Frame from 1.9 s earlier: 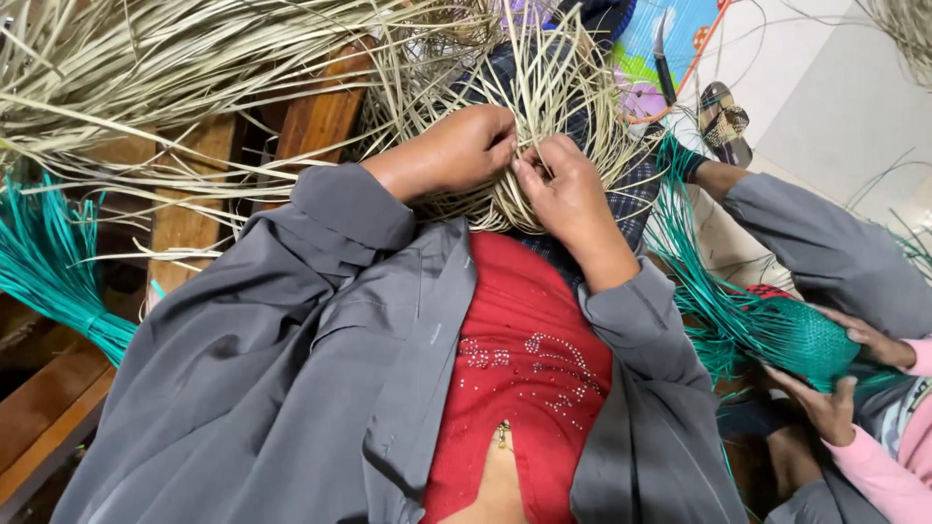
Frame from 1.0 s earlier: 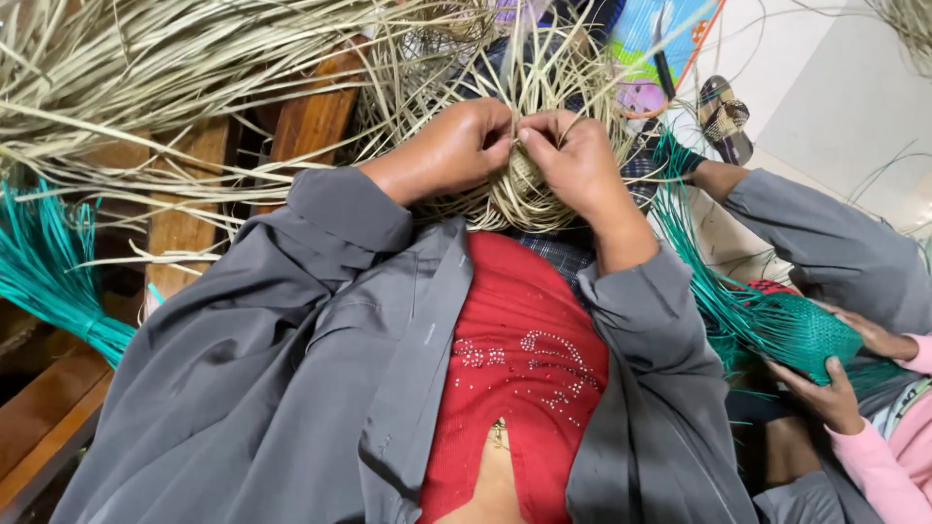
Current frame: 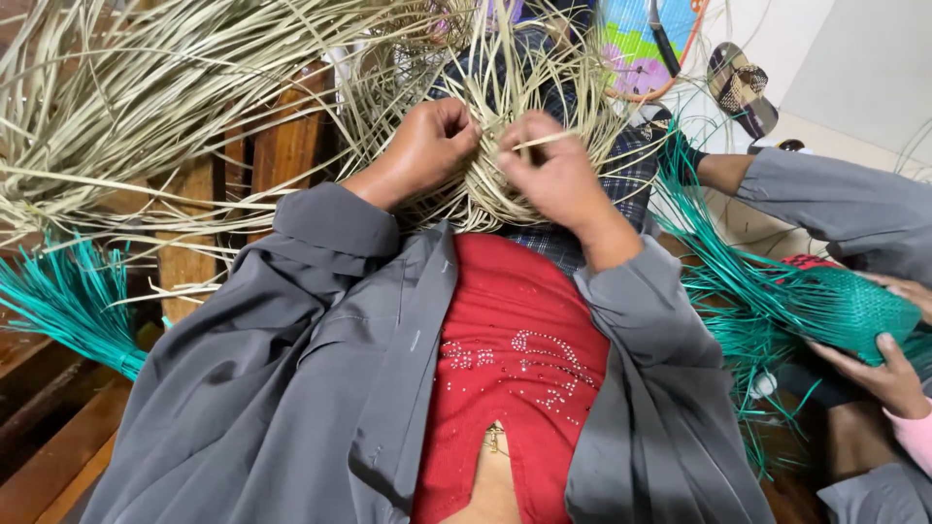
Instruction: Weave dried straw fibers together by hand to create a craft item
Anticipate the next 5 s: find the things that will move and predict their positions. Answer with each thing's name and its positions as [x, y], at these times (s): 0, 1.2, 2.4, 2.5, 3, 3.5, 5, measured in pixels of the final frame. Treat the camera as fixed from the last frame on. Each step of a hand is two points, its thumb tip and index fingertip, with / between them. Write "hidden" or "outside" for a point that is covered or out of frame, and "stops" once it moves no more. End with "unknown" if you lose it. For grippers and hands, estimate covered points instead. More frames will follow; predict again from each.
partly woven straw piece: [494, 175] [506, 162] [476, 121] [476, 124] [469, 135] [476, 129] [489, 127]
left hand: [473, 131]/[466, 144] [474, 138]/[470, 148] [425, 51]/outside [445, 116]/[442, 81] outside outside [365, 154]/[341, 149]
right hand: [508, 158]/[508, 155] [848, 58]/[925, 53] [485, 166]/[479, 148] [493, 153]/[487, 133] [512, 157]/[504, 140] [508, 161]/[500, 144] [364, 157]/[361, 138]

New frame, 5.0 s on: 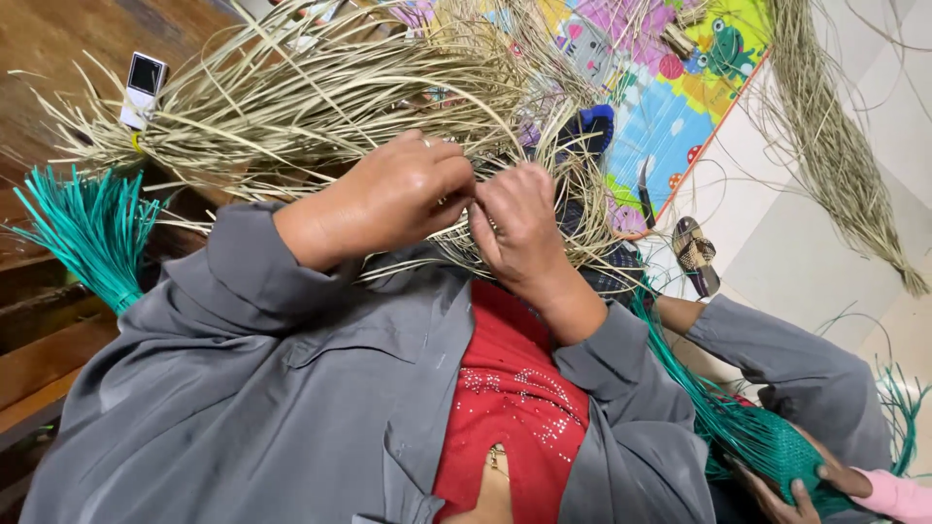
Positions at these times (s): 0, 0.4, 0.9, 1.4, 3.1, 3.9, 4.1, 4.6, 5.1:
single long straw strand: [473, 192] [498, 194] [516, 218] hidden [601, 291] [635, 222] [700, 246] hidden hidden
left hand: [467, 201]/[452, 191] [400, 151]/[404, 144] [290, 122]/[290, 118] [324, 109]/[331, 98] [436, 67]/[412, 69] [604, 207]/[597, 209] [527, 153]/[527, 152] [322, 81]/[331, 40] [569, 223]/[559, 225]
right hand: [468, 203]/[466, 189] [577, 249]/[567, 246] [766, 361]/[759, 337] [926, 383]/outside [793, 320]/[792, 313] [732, 237]/[722, 229] [906, 354]/[895, 329] [615, 235]/[616, 222] [566, 232]/[574, 247]

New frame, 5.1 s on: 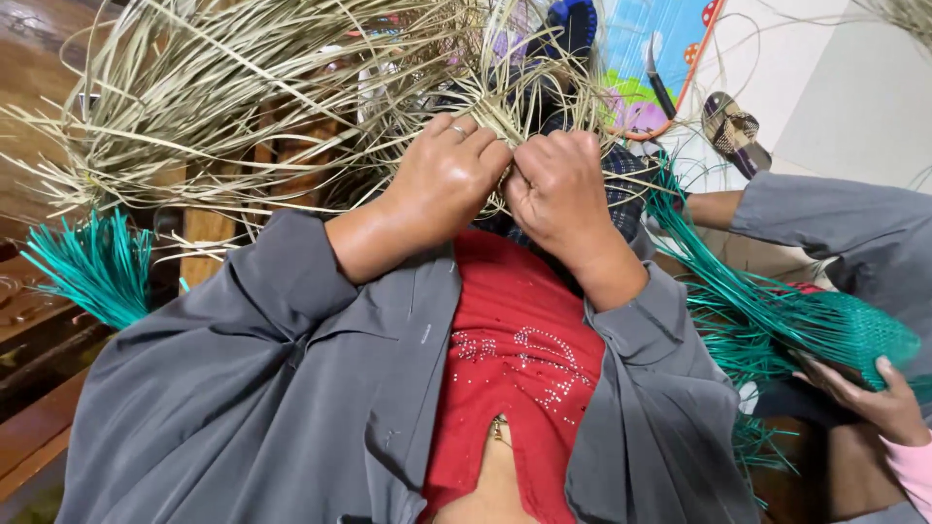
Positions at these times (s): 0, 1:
partly woven straw piece: [502, 134] [472, 154]
left hand: [506, 154]/[497, 159] [455, 114]/[456, 116]
right hand: [511, 164]/[526, 178] [492, 177]/[489, 143]

